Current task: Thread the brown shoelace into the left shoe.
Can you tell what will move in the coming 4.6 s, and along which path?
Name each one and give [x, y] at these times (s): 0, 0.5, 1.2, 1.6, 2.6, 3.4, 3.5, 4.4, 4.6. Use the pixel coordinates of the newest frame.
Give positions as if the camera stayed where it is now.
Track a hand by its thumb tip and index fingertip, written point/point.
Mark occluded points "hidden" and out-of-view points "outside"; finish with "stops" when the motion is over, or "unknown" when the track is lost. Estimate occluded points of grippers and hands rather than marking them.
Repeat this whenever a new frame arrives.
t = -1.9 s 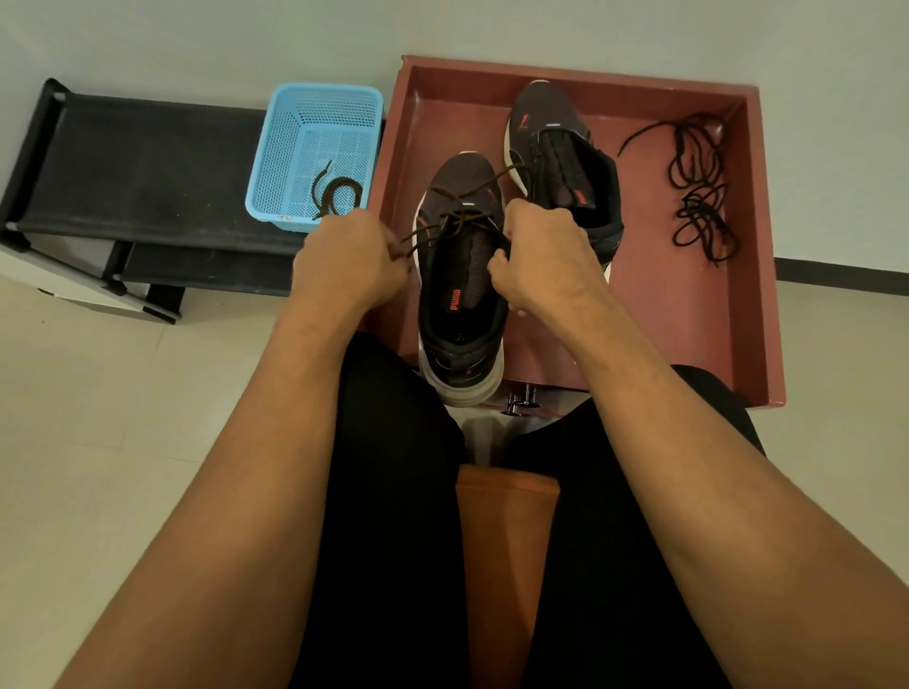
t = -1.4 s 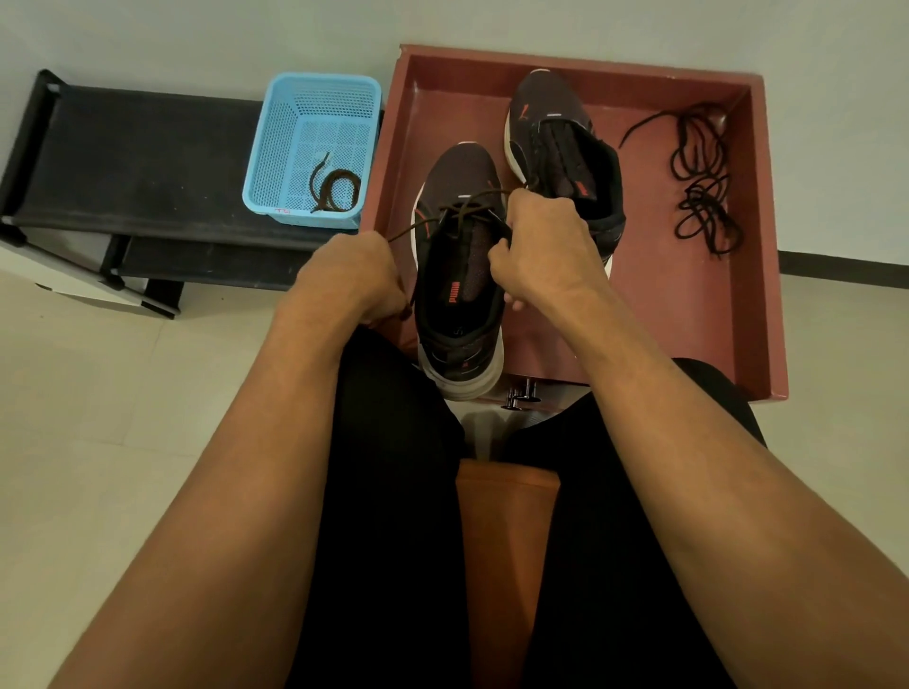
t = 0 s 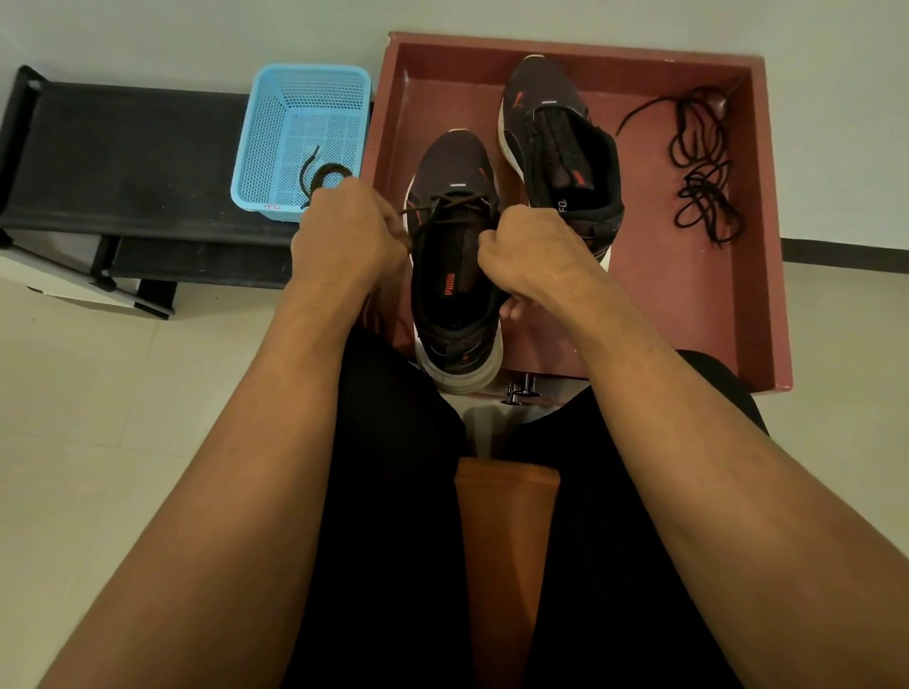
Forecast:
brown shoelace: [438, 206] [447, 203] [430, 206] [432, 202] [414, 186] [462, 152] [454, 175] [327, 228] [327, 229]
left hand: [394, 255]/[399, 249] [425, 221]/[429, 220] [395, 212]/[398, 201] [402, 153]/[374, 213] [323, 146]/[343, 139] [447, 148]/[453, 145] [440, 159]/[445, 160] [459, 192]/[457, 191] [462, 196]/[458, 194]
right hand: [490, 228]/[503, 250] [491, 227]/[503, 250] [489, 225]/[498, 244] [470, 202]/[496, 208] [493, 151]/[477, 146] [500, 126]/[492, 159] [477, 180]/[495, 188] [477, 209]/[483, 209] [479, 210]/[483, 211]

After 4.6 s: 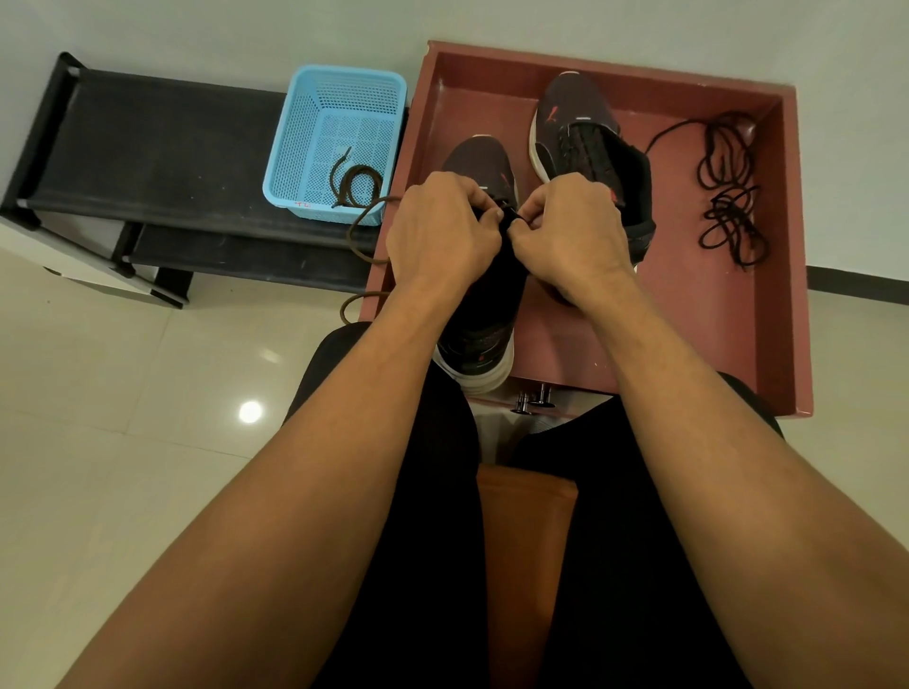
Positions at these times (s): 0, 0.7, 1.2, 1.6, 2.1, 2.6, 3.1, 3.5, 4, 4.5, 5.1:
brown shoelace: [361, 230] [356, 232] [357, 228] [488, 221] [476, 218] [470, 218] [477, 221] [477, 223] [488, 233] [488, 225] [488, 223]
left hand: [496, 206]/[492, 203] [497, 214]/[491, 209] [493, 224]/[496, 217] [491, 232]/[491, 208] [469, 238]/[423, 216] [455, 251]/[430, 265] [450, 254]/[428, 269] [453, 253]/[427, 267] [451, 255]/[429, 269] stops
right hand: [511, 220]/[514, 222] [507, 223]/[507, 228] [516, 216]/[506, 231] [514, 235]/[518, 232] [536, 304]/[540, 301] [522, 231]/[519, 247] [537, 308]/[535, 320] [529, 234]/[525, 248] [528, 248]/[522, 248] [545, 314]/[545, 316] [526, 245]/[522, 268]

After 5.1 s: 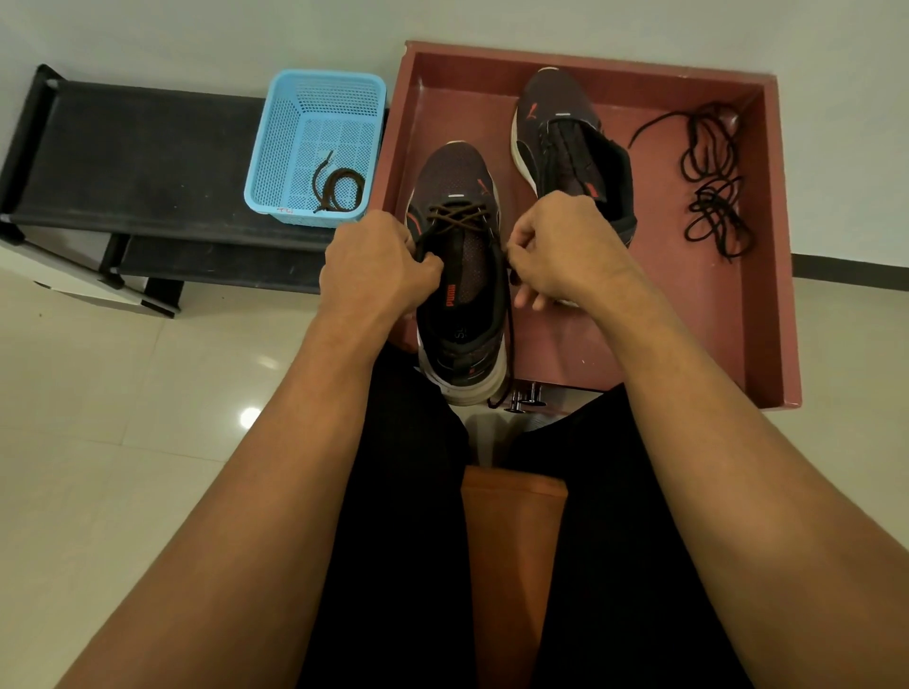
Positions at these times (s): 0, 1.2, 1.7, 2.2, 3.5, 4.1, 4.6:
dark sneaker with white sole: [460, 273] [464, 259] [462, 263] [462, 263] [456, 261] stops
brown shoelace: [469, 223] [484, 198] [506, 152] [446, 185] [494, 166] [491, 178] [472, 191]
left hand: [436, 254]/[414, 276] [464, 192]/[449, 215] [467, 168]/[462, 246] [394, 129]/[436, 191] [437, 219]/[431, 228] [419, 211]/[429, 225] [405, 229]/[411, 237]
right hand: [508, 244]/[505, 267] [494, 167]/[499, 161] [558, 123]/[567, 113] [463, 226]/[467, 228] [440, 220]/[447, 212] [434, 228]/[444, 219] [473, 235]/[502, 220]

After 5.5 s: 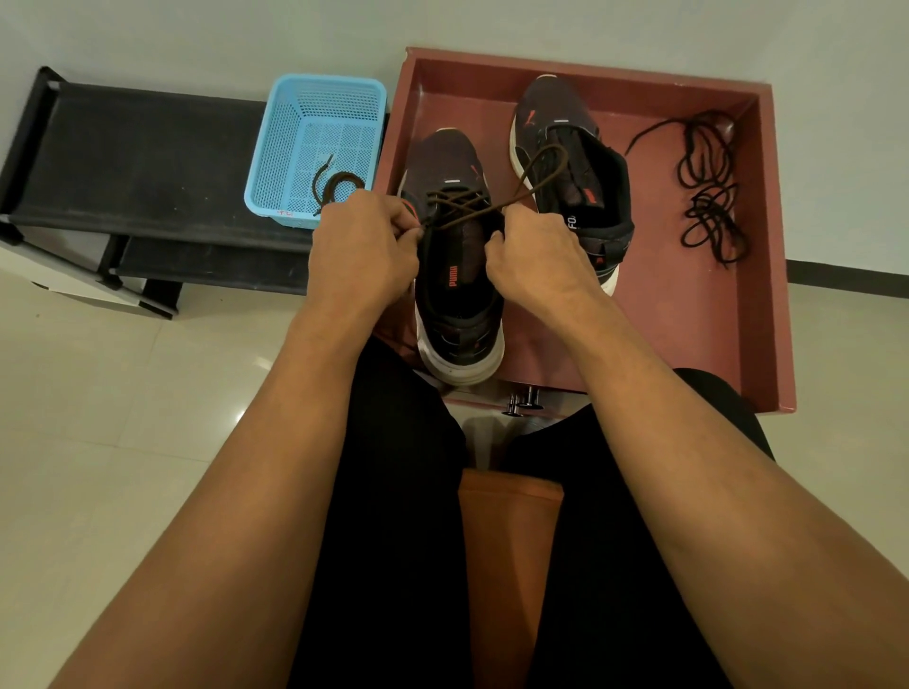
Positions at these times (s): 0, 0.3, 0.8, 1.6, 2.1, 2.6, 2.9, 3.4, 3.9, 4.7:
brown shoelace: [469, 212] [459, 216] [460, 217] [460, 211] [447, 210] [445, 206] [444, 206] [419, 194] [428, 206] [435, 196]
left hand: [414, 232]/[421, 233] [399, 299]/[388, 284] [417, 231]/[422, 235] [423, 230]/[430, 224] [406, 296]/[398, 283] [404, 243]/[412, 240] [426, 251]/[417, 240] [405, 136]/[420, 177] [376, 168]/[384, 172] [369, 175]/[350, 155]
right hand: [498, 232]/[504, 237] [502, 229]/[507, 234] [486, 243]/[501, 253] [501, 238]/[504, 264] [504, 239]/[507, 267] [498, 234]/[508, 264] [483, 232]/[513, 246] [398, 260]/[417, 240] [465, 184]/[464, 187] [498, 171]/[483, 161]

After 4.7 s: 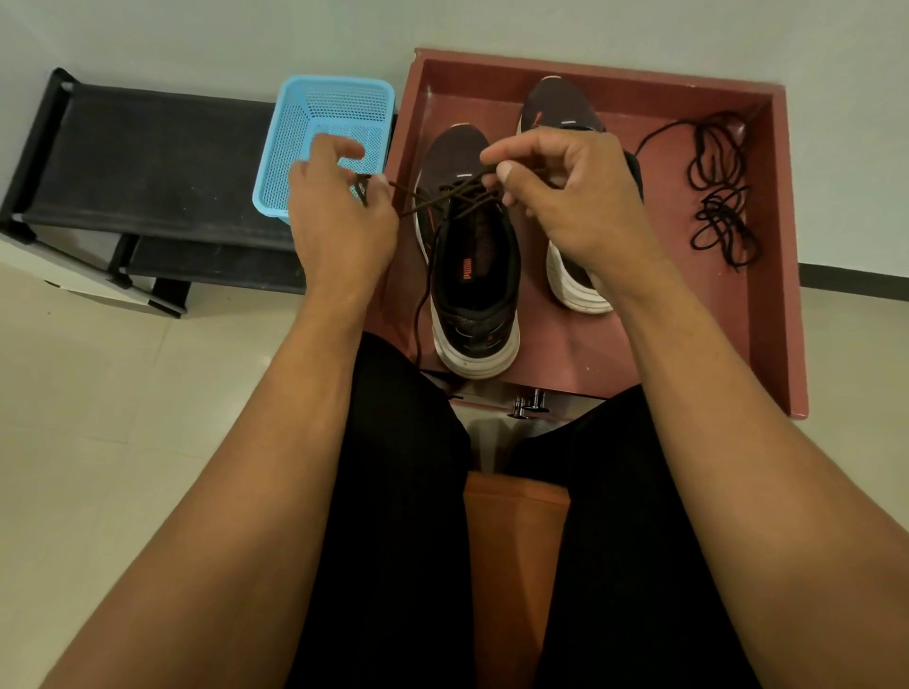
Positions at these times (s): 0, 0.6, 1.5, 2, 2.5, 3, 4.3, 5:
brown shoelace: [443, 197] [482, 176] [481, 204] [474, 201] [474, 201] [471, 200] [457, 214] [468, 222]
left hand: [377, 175]/[359, 156] [469, 165]/[471, 163] [474, 212]/[475, 203] [485, 211]/[472, 212] [480, 217]/[471, 216] [480, 214]/[472, 216] [432, 246]/[404, 271] [424, 247]/[407, 261]
right hand: [507, 172]/[492, 162] [506, 152]/[503, 158] [507, 219]/[504, 216] [500, 224]/[494, 213] [498, 226]/[491, 216] [486, 226]/[483, 216] [513, 251]/[507, 249] [514, 273]/[517, 281]

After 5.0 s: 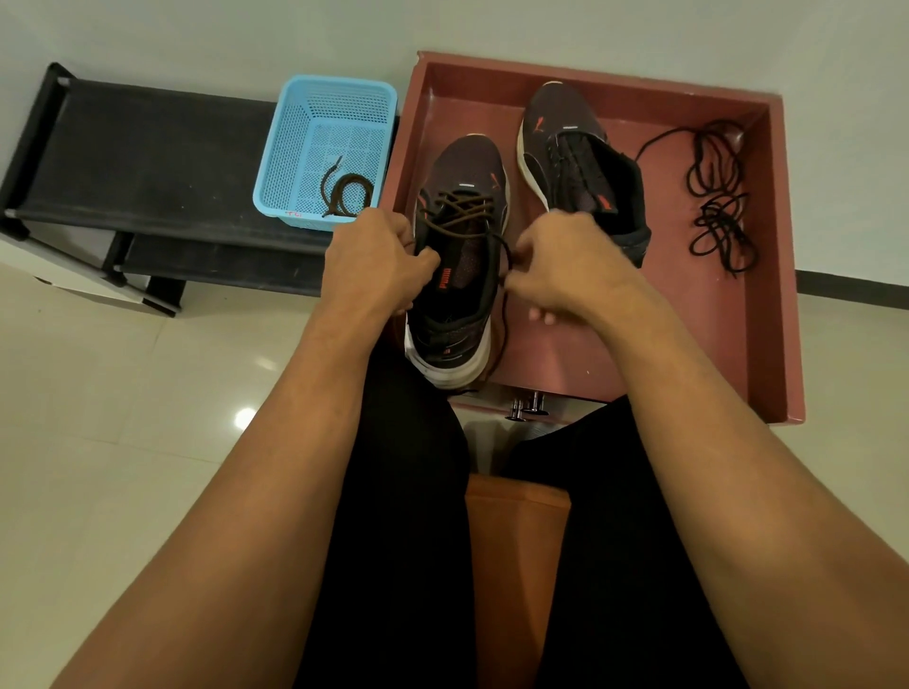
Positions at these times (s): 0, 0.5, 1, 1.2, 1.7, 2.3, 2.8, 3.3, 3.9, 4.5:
dark sneaker with white sole: [459, 261] [464, 264] [467, 256] [469, 257] [481, 255] [481, 255] [481, 255] [482, 260] [477, 261] [478, 253]
brown shoelace: [472, 224] [484, 226] [483, 217] [486, 218] [518, 217] [520, 207] [481, 206] [487, 202] [489, 204] [486, 214]
left hand: [427, 249]/[410, 263] [428, 250]/[409, 262] [446, 244]/[427, 260] [465, 238]/[430, 261] [502, 214]/[490, 286] [462, 168]/[459, 217] [442, 197]/[429, 221] [450, 236]/[444, 235] [456, 233]/[446, 234] [427, 232]/[434, 240]
right hand: [517, 276]/[519, 284] [520, 303]/[525, 311] [510, 290]/[526, 298] [502, 261]/[507, 272] [543, 172]/[541, 175] [475, 237]/[474, 225] [501, 209]/[486, 205] [467, 222]/[466, 225] [455, 226]/[456, 235] [480, 253]/[499, 220]

